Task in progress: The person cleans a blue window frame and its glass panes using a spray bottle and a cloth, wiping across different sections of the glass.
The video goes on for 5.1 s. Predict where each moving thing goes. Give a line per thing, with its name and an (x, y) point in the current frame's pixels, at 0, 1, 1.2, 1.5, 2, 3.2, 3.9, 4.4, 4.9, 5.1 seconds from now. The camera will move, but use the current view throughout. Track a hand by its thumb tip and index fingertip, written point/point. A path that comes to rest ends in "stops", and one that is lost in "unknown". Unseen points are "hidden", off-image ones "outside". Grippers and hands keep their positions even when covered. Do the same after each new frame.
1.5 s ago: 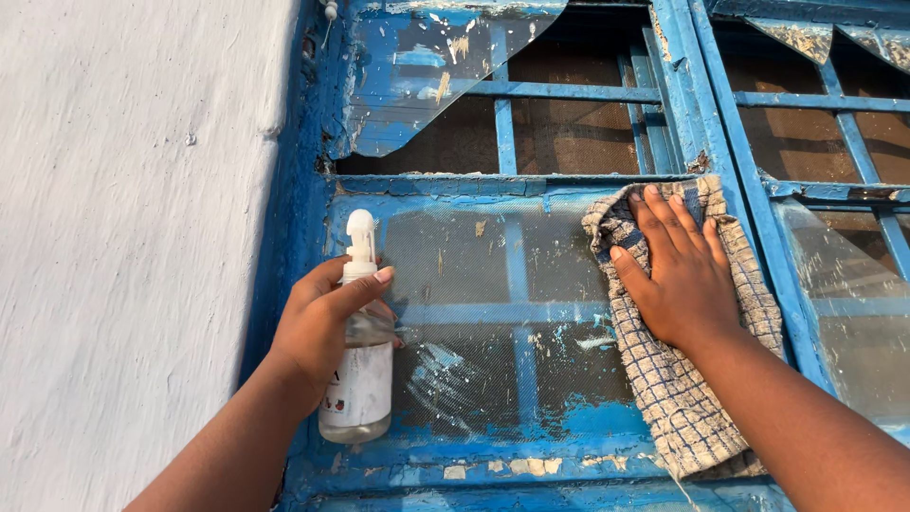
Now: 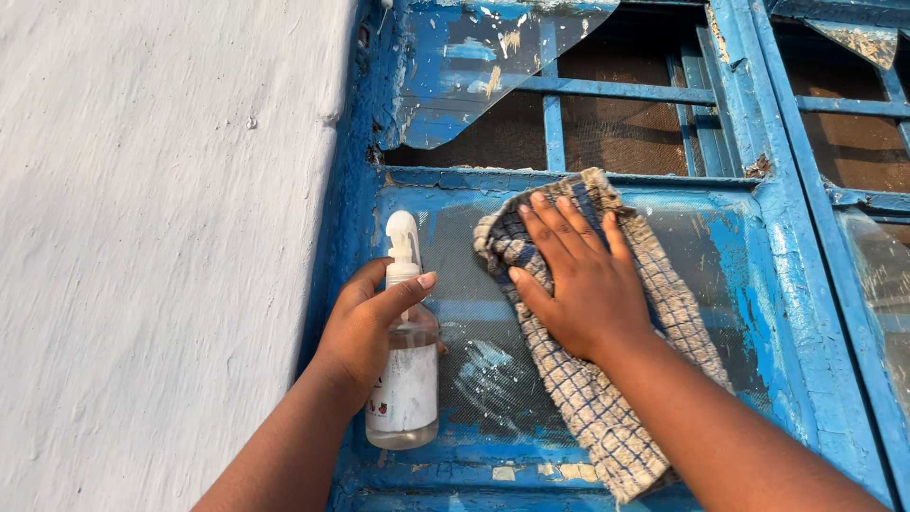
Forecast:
clear spray bottle with white nozzle: (404, 341) (377, 319) (385, 323) (374, 329) (385, 341) (396, 364) (392, 361) (394, 365) (400, 360) (443, 340)
beige and blue checkered cloth: (597, 330) (516, 315) (484, 305) (500, 338) (579, 391) (553, 385) (527, 307) (650, 328) (791, 383) (782, 367)
left hand: (430, 277)/(421, 277) (378, 230)/(409, 232) (388, 237)/(414, 247) (375, 240)/(412, 242) (413, 271)/(418, 267) (433, 292)/(407, 284) (422, 292)/(399, 279) (435, 293)/(398, 289) (445, 286)/(424, 290) (459, 254)/(459, 290)
right hand: (518, 274)/(527, 209) (451, 236)/(505, 191) (387, 260)/(404, 204) (401, 312)/(405, 276) (490, 371)/(505, 294) (460, 342)/(484, 271) (436, 266)/(440, 199) (569, 269)/(580, 209) (701, 341)/(732, 280) (700, 344)/(731, 280)

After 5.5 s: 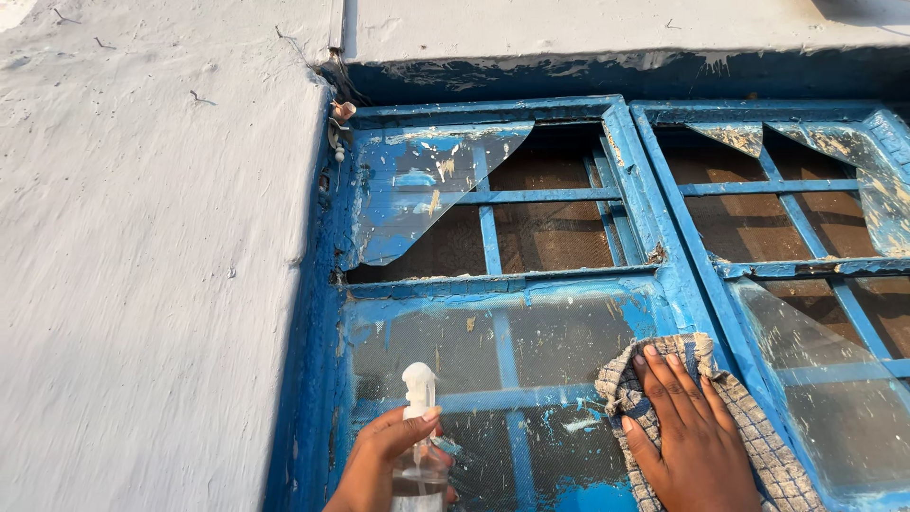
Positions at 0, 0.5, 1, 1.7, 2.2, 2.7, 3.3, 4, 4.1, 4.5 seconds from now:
clear spray bottle with white nozzle: (418, 472) (421, 474) (408, 447) (368, 484) (362, 491) (360, 498) (358, 503) (362, 499) stops
beige and blue checkered cloth: (697, 434) (703, 444) (705, 444) (577, 457) (483, 452) (577, 415) (678, 431) (492, 432) (491, 425) (447, 388)
left hand: (426, 409)/(434, 429) (428, 398)/(438, 422) (416, 370)/(416, 393) (368, 404)/(379, 423) (359, 422)/(378, 421) (365, 419)/(382, 432) (367, 428)/(386, 434) (360, 427)/(368, 403) (356, 429)/(363, 400) (361, 424)/(356, 399)
right hand: (630, 420)/(648, 363) (632, 424)/(648, 365) (635, 425)/(648, 367) (512, 439)/(532, 378) (395, 433)/(393, 376) (498, 382)/(502, 323) (605, 360)/(627, 315) (400, 422)/(386, 368) (394, 416)/(377, 362) (354, 372)/(350, 320)

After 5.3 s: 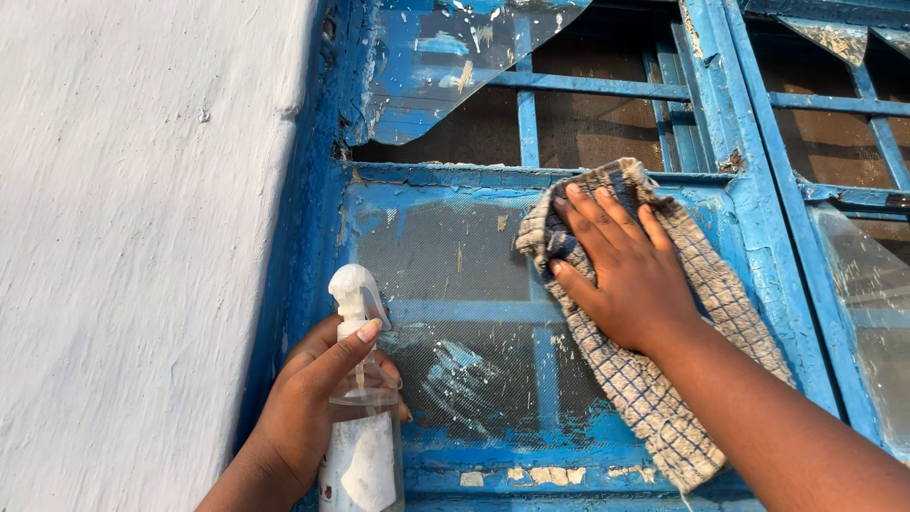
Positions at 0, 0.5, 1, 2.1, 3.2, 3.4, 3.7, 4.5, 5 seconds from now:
beige and blue checkered cloth: (648, 319) (741, 375) (569, 377) (624, 408) (535, 405) (498, 371) (527, 320) (734, 357) (731, 418)
left hand: (373, 302)/(384, 335) (375, 313)/(387, 331) (377, 315)/(390, 332) (377, 318)/(387, 333) (374, 319)/(385, 337) (366, 324)/(378, 321) (368, 326)/(382, 323) (370, 319)/(380, 331) (403, 313)/(397, 311)
right hand: (561, 267)/(568, 201) (658, 289)/(693, 239) (487, 308)/(524, 250) (538, 357)/(555, 286) (448, 357)/(471, 284) (399, 329)/(406, 257) (435, 282)/(442, 211) (659, 275)/(697, 223) (653, 333)/(698, 287)

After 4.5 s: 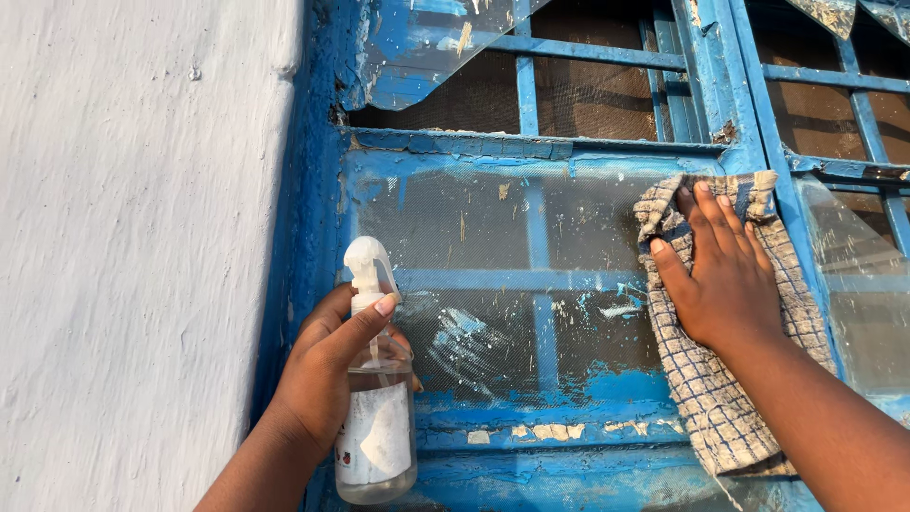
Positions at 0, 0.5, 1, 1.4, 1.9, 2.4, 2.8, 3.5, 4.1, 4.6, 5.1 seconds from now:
clear spray bottle with white nozzle: (374, 375) (390, 357) (385, 334) (382, 324) (384, 339) (379, 340) (381, 346) (381, 348) (396, 333) (456, 312) (477, 336)
beige and blue checkered cloth: (728, 321) (724, 377) (724, 385) (547, 343) (522, 276) (608, 291) (719, 296) (545, 310) (703, 329) (709, 336) (712, 340)
left hand: (389, 288)/(393, 301) (420, 283)/(409, 282) (393, 256)/(401, 260) (367, 247)/(393, 252) (371, 246)/(407, 270) (376, 239)/(410, 285) (365, 241)/(408, 287) (391, 255)/(408, 268) (440, 254)/(417, 293) (494, 226)/(478, 259) (516, 258)/(495, 290)
right hand: (660, 244)/(696, 194) (654, 300)/(696, 256) (651, 303)/(694, 260) (470, 277)/(503, 219) (438, 230)/(451, 162) (525, 237)/(539, 173) (651, 225)/(684, 173) (457, 248)/(489, 184) (630, 292)/(661, 237) (632, 307)/(662, 252) (635, 311)/(665, 255)

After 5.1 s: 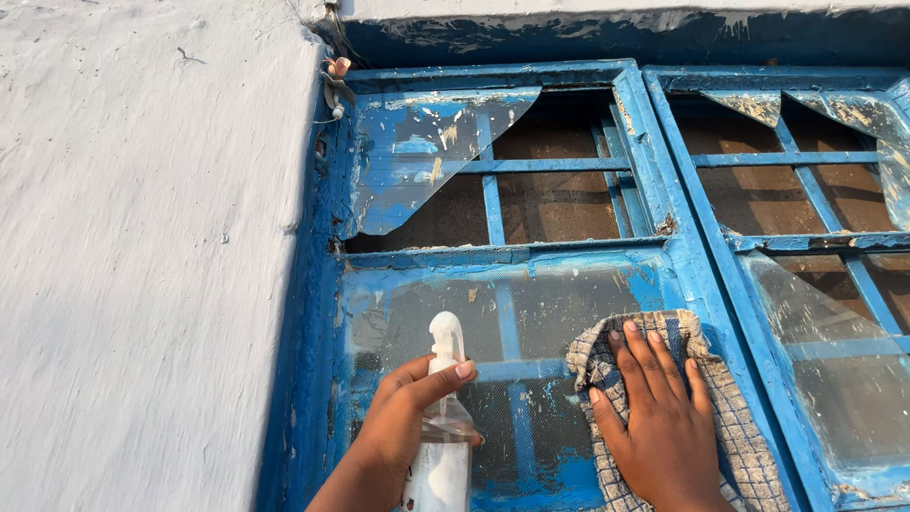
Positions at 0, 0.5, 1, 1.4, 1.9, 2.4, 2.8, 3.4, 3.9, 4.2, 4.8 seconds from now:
clear spray bottle with white nozzle: (442, 431) (459, 383) (483, 420) (506, 407) (510, 384) (442, 462) (400, 427) (365, 421) (347, 490) (349, 488) (342, 425)
beige and blue checkered cloth: (668, 420) (674, 424) (673, 421) (674, 420) (676, 418) (677, 430) (675, 425) (677, 430) (671, 438) (615, 433) (460, 405)
left hand: (470, 360)/(460, 386) (483, 311)/(472, 323) (516, 350)/(504, 370) (527, 334)/(528, 354) (528, 314)/(528, 340) (470, 386)/(467, 414) (416, 344)/(419, 383) (374, 351)/(375, 369) (369, 416)/(368, 425) (372, 415)/(373, 413) (339, 364)/(347, 354)
right hand: (597, 394)/(619, 340) (598, 396)/(620, 340) (599, 396)/(620, 341) (597, 397)/(621, 340) (597, 395)/(621, 335) (600, 396)/(621, 341) (600, 398)/(622, 346) (601, 397)/(624, 345) (599, 396)/(620, 342) (545, 407)/(562, 352) (346, 416)/(333, 333)

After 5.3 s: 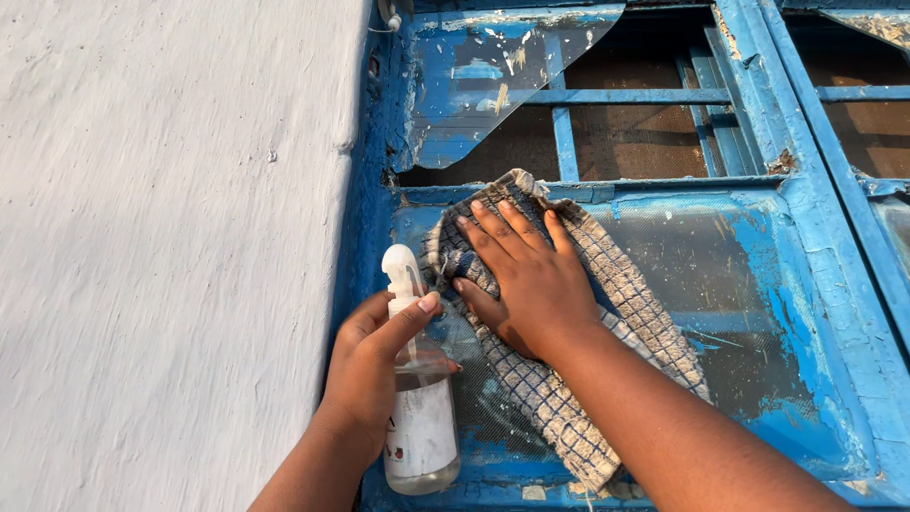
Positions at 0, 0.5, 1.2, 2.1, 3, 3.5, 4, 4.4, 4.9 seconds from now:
clear spray bottle with white nozzle: (415, 375) (415, 388) (431, 392) (418, 394) (416, 396) (418, 400) (415, 402) (411, 403) (395, 387)
beige and blue checkered cloth: (563, 327) (732, 334) (661, 362) (620, 323) (755, 316) (767, 319) (785, 372) (714, 398) (496, 339)
left hand: (433, 297)/(437, 300) (439, 302)/(428, 306) (439, 317)/(447, 321) (428, 318)/(438, 319) (432, 310)/(433, 318) (433, 317)/(441, 320) (433, 324)/(440, 323) (440, 324)/(444, 330) (391, 295)/(416, 313)
right hand: (460, 286)/(465, 217) (638, 274)/(651, 212) (574, 332)/(603, 267) (517, 290)/(516, 224) (657, 263)/(662, 201) (678, 256)/(695, 198) (702, 273)/(754, 234) (632, 333)/(682, 284) (408, 292)/(413, 233)

